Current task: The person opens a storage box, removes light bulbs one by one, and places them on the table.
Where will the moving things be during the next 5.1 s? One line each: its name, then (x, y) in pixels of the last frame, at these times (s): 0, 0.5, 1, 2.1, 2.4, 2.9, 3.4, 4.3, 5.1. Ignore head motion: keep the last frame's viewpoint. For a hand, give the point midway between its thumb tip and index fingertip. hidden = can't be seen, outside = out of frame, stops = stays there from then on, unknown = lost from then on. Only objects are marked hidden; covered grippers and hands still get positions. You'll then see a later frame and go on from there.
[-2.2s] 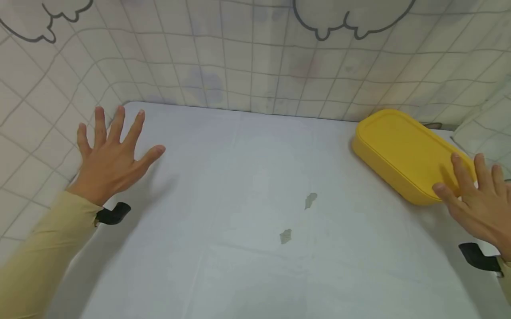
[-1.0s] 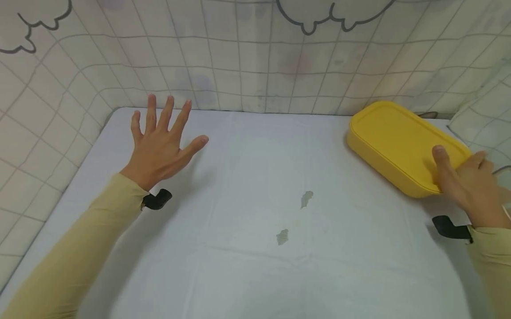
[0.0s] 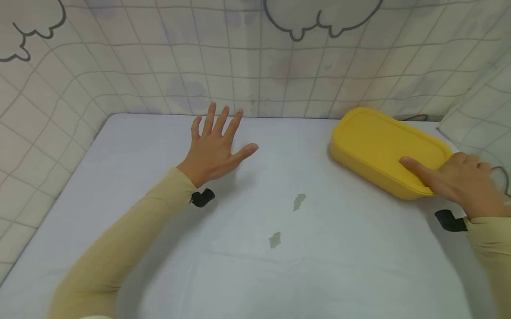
yellow plastic storage box: (387, 166) (380, 170) (376, 177) (363, 190) (358, 193) (347, 194) (330, 195) (297, 196) (278, 204)
yellow plastic lid: (393, 150) (385, 154) (382, 162) (367, 176) (361, 178) (350, 179) (331, 180) (297, 182) (278, 192)
right hand: (429, 164) (423, 166) (419, 175) (402, 188) (396, 190) (385, 186) (366, 187) (332, 185) (315, 194)

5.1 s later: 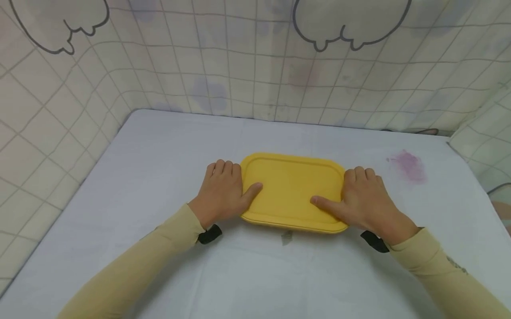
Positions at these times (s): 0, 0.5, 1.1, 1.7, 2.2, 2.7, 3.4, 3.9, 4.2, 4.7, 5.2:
yellow plastic storage box: (293, 203) (287, 210) stops
yellow plastic lid: (294, 191) (288, 200) stops
left hand: (246, 186) (240, 194) (239, 196) (237, 189) (233, 178) (233, 182) stops
right hand: (330, 196) (326, 203) (327, 203) (328, 194) (335, 187) (341, 186) (338, 191) stops

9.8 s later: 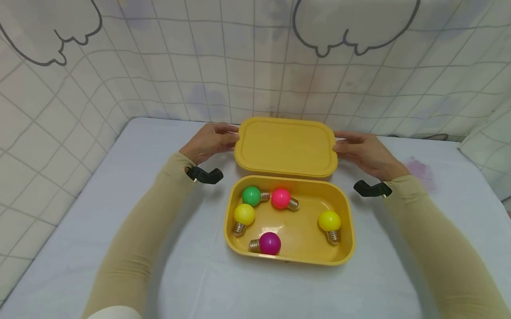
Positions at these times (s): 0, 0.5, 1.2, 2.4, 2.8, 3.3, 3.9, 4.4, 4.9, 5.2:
left hand: (240, 136) (241, 142) (242, 144) (238, 139) (236, 142) (242, 153) (247, 177) (246, 183) (240, 187) (236, 188)
right hand: (330, 141) (327, 145) (323, 148) (324, 143) (327, 144) (329, 144) (325, 152) (314, 173) (296, 197) (287, 207)

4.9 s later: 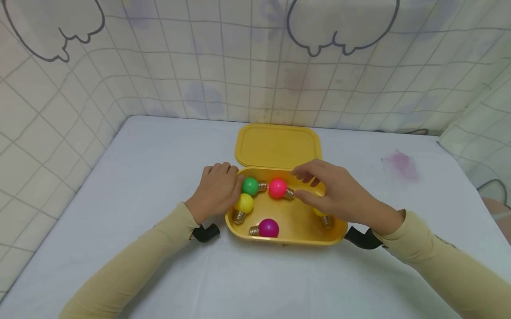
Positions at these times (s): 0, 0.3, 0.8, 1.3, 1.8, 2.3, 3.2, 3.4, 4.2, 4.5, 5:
purple light bulb: (267, 229) (267, 229) (267, 229) (267, 229) (267, 229) (266, 228) (269, 228) (272, 227) (284, 219) (289, 215) (300, 205)
right hand: (292, 185) (284, 195) (274, 208) (264, 217) (261, 223) (262, 224) (267, 226) (270, 224) (281, 215) (287, 212) (299, 204)

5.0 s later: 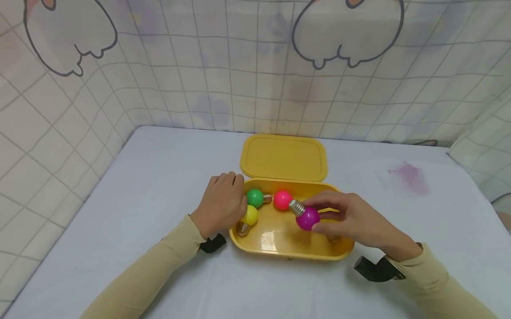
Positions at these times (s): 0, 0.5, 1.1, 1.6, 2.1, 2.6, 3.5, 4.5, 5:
purple light bulb: (306, 216) (318, 205) (333, 191) (346, 181) (357, 175) (363, 177) (366, 182) stops
right hand: (304, 216) (315, 204) (330, 191) (342, 181) (355, 175) (360, 176) (359, 182) stops

